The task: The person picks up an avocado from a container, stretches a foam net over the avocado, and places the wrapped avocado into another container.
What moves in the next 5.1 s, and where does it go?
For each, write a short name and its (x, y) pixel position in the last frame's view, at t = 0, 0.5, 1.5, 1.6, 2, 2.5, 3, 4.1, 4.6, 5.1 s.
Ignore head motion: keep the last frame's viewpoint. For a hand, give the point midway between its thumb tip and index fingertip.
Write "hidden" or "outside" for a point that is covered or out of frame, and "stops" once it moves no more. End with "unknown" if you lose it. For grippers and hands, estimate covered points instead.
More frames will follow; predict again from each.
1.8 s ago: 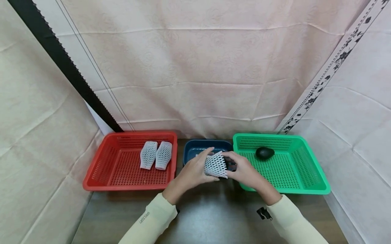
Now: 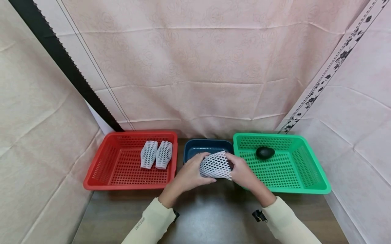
dark green avocado: (213, 165) (205, 162) (158, 144) (154, 144) (141, 141) (136, 144) (132, 147) (136, 150) (135, 152) (133, 154)
white foam net: (215, 165) (208, 162) (160, 143) (157, 142) (144, 141) (136, 146) (132, 150) (135, 153) (135, 153) (132, 156)
left hand: (211, 166) (205, 163) (156, 146) (152, 146) (138, 145) (129, 145) (126, 149) (133, 156) (132, 155) (132, 147)
right hand: (216, 164) (214, 156) (184, 173) (181, 176) (173, 184) (169, 189) (170, 190) (171, 193) stops

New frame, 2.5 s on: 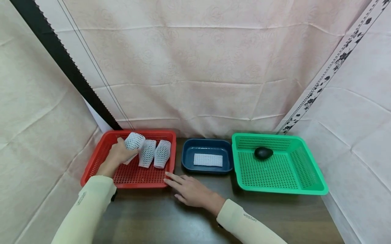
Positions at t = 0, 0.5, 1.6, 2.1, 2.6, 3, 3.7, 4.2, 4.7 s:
dark green avocado: (134, 143) (130, 146) (134, 149) (133, 151) (130, 153) stops
white foam net: (133, 145) (129, 149) (133, 152) (133, 152) (129, 155) stops
left hand: (127, 143) (125, 148) (131, 155) (130, 153) (130, 146) (134, 139) (151, 141) (164, 145) (178, 151)
right hand: (167, 188) (168, 189) (169, 192) (168, 193) (168, 193) (167, 191) (178, 185) (195, 176) (215, 167)

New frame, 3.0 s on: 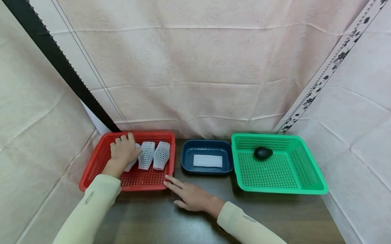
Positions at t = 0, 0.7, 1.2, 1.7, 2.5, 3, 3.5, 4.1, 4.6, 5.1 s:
left hand: (133, 141) (150, 143) (164, 146) (178, 152) (195, 162) (199, 169) stops
right hand: (167, 193) (178, 187) (195, 177) (215, 168) (239, 160) (247, 156) (253, 153) (256, 152) stops

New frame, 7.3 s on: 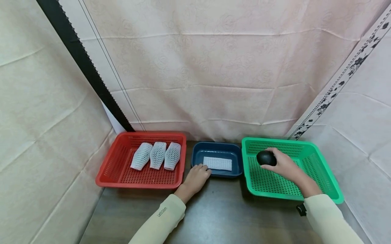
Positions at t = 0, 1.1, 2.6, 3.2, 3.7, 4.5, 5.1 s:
dark green avocado: (266, 158) (242, 178) (228, 198) stops
right hand: (262, 158) (236, 178) (223, 196) (222, 196) (223, 196) (223, 195) (221, 187)

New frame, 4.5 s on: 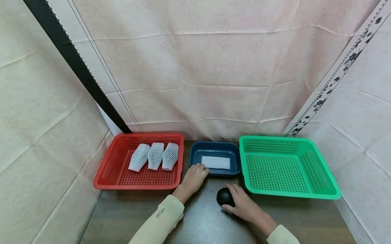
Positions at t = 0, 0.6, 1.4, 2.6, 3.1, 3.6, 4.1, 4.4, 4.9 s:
left hand: (205, 172) (206, 171) (213, 165) (212, 158) (210, 159) (210, 157) (211, 159) (212, 161) (215, 164)
right hand: (222, 194) (219, 186) (228, 170) (224, 169) (228, 167) (232, 159) (230, 160) (229, 162) (227, 164)

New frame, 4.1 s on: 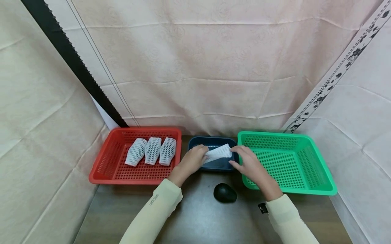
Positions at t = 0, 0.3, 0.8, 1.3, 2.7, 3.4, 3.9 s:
white foam net: (218, 153) (218, 156) (218, 160) (219, 163) (217, 162) (215, 166) (219, 169)
left hand: (208, 155) (210, 157) (212, 161) (214, 161) (213, 153) (209, 154) (219, 163)
right hand: (228, 157) (227, 158) (225, 161) (226, 159) (227, 164) stops

